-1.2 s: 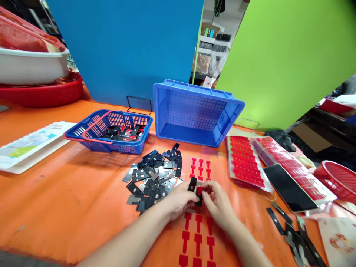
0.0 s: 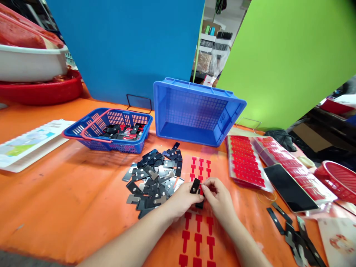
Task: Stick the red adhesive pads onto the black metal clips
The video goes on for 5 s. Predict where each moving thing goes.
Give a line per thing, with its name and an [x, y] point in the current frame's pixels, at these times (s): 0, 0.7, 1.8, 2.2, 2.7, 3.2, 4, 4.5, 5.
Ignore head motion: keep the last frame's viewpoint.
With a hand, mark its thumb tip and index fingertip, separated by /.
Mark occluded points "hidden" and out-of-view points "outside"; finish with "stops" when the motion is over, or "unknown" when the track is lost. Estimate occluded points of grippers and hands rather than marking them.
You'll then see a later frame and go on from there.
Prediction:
black metal clips: hidden hidden hidden hidden [174, 173] [184, 177] [196, 185] [195, 185] [198, 187]
red adhesive pad: hidden hidden [191, 191] [191, 191] [191, 191] [191, 191] [209, 183] [211, 183] [208, 184]
right hand: [206, 186]/[205, 187] [205, 185]/[201, 187] [206, 187]/[202, 187] [200, 191]/[195, 186] [195, 193]/[194, 188] [196, 189]/[193, 192] [211, 184]/[215, 170] [216, 183]/[214, 181] [210, 186]/[212, 183]

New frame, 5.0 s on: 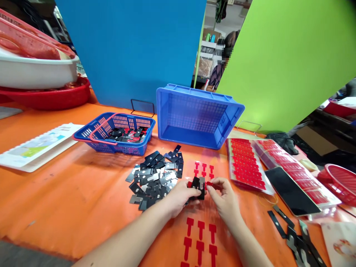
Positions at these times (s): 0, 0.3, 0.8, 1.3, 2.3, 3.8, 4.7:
left hand: [203, 192]/[203, 188] [203, 194]/[204, 190] [202, 193]/[203, 189] [202, 193]/[202, 189] [198, 190]/[200, 188] [198, 183]/[200, 183] [203, 193]/[205, 185]

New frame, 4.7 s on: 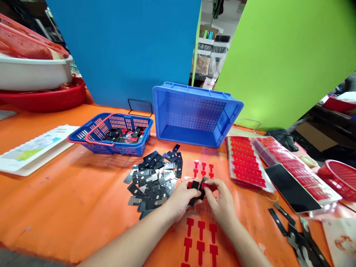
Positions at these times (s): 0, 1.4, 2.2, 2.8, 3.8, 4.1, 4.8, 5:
black metal clip: hidden hidden hidden hidden hidden [170, 158] [195, 188] [197, 190]
red adhesive pad: hidden hidden hidden hidden [203, 185] [203, 185] [202, 188] [211, 193]
left hand: [202, 193]/[204, 185] [206, 190]/[203, 189] [207, 193]/[204, 191] [208, 195]/[205, 192] [170, 181]/[167, 178] [177, 162]/[175, 165] [198, 178]/[199, 185] [201, 181]/[201, 188]
right hand: [208, 188]/[206, 186] [208, 185]/[208, 187] [208, 184]/[208, 185] [211, 180]/[204, 184] [210, 186]/[207, 185] [206, 187]/[205, 184] [207, 186]/[205, 188] [215, 183]/[214, 184]

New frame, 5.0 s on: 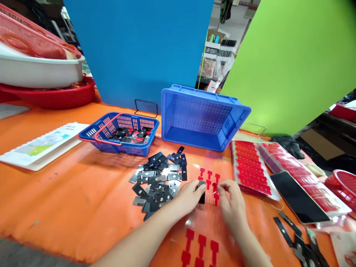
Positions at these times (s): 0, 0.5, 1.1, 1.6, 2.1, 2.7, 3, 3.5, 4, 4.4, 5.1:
red adhesive pad: [216, 197] [217, 190] [210, 188] stops
left hand: [206, 185]/[205, 191] [208, 194]/[209, 193] [211, 199]/[213, 196] stops
right hand: [221, 187]/[219, 188] [217, 188]/[221, 186] [212, 190]/[213, 187] [213, 189]/[215, 187] [212, 190]/[213, 187] [211, 190]/[213, 187] [211, 190]/[213, 187] stops

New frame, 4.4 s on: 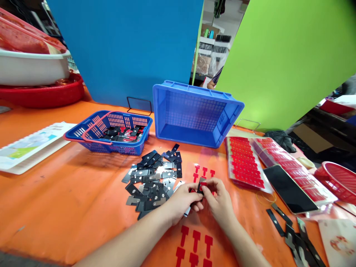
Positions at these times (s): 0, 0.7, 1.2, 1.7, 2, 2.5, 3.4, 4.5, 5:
black metal clip: [201, 186] [200, 187] [200, 186] [200, 189] [200, 189] [203, 193] [204, 193] hidden hidden
left hand: [204, 196]/[205, 195] [204, 196]/[206, 194] [203, 195]/[203, 194] [203, 189]/[205, 193] [204, 188]/[205, 194] [207, 192]/[207, 197] [206, 193]/[208, 199] [157, 179]/[155, 178] [199, 176]/[199, 179]
right hand: [205, 187]/[206, 185] [205, 188]/[205, 185] [205, 188]/[204, 186] [205, 188]/[203, 187] [206, 189]/[204, 187] [209, 184]/[208, 185] [205, 182]/[204, 187] [214, 192]/[213, 186] [208, 189]/[209, 188]

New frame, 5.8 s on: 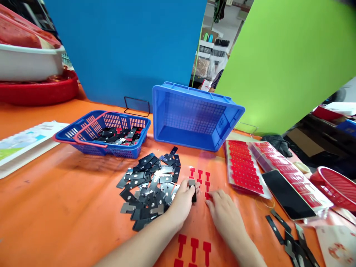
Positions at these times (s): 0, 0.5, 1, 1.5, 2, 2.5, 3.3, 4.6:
black metal clip: [192, 191] [194, 191] [201, 195] [205, 199] [204, 200] [204, 201] [204, 202] [204, 205]
clear sheet of red pads: [196, 221] [195, 224] [197, 228] stops
left hand: [196, 186]/[198, 184] [197, 188]/[199, 186] [204, 204]/[205, 182] [205, 212]/[209, 186] [206, 213]/[210, 186] [206, 214]/[211, 187] [207, 213]/[212, 187] [212, 201]/[213, 188]
right hand: [211, 200]/[209, 197] [211, 197]/[209, 198] [215, 193]/[216, 191] [210, 195]/[210, 193] [210, 196]/[209, 193] [210, 196]/[209, 193] [210, 197]/[208, 195] [210, 194]/[210, 194]

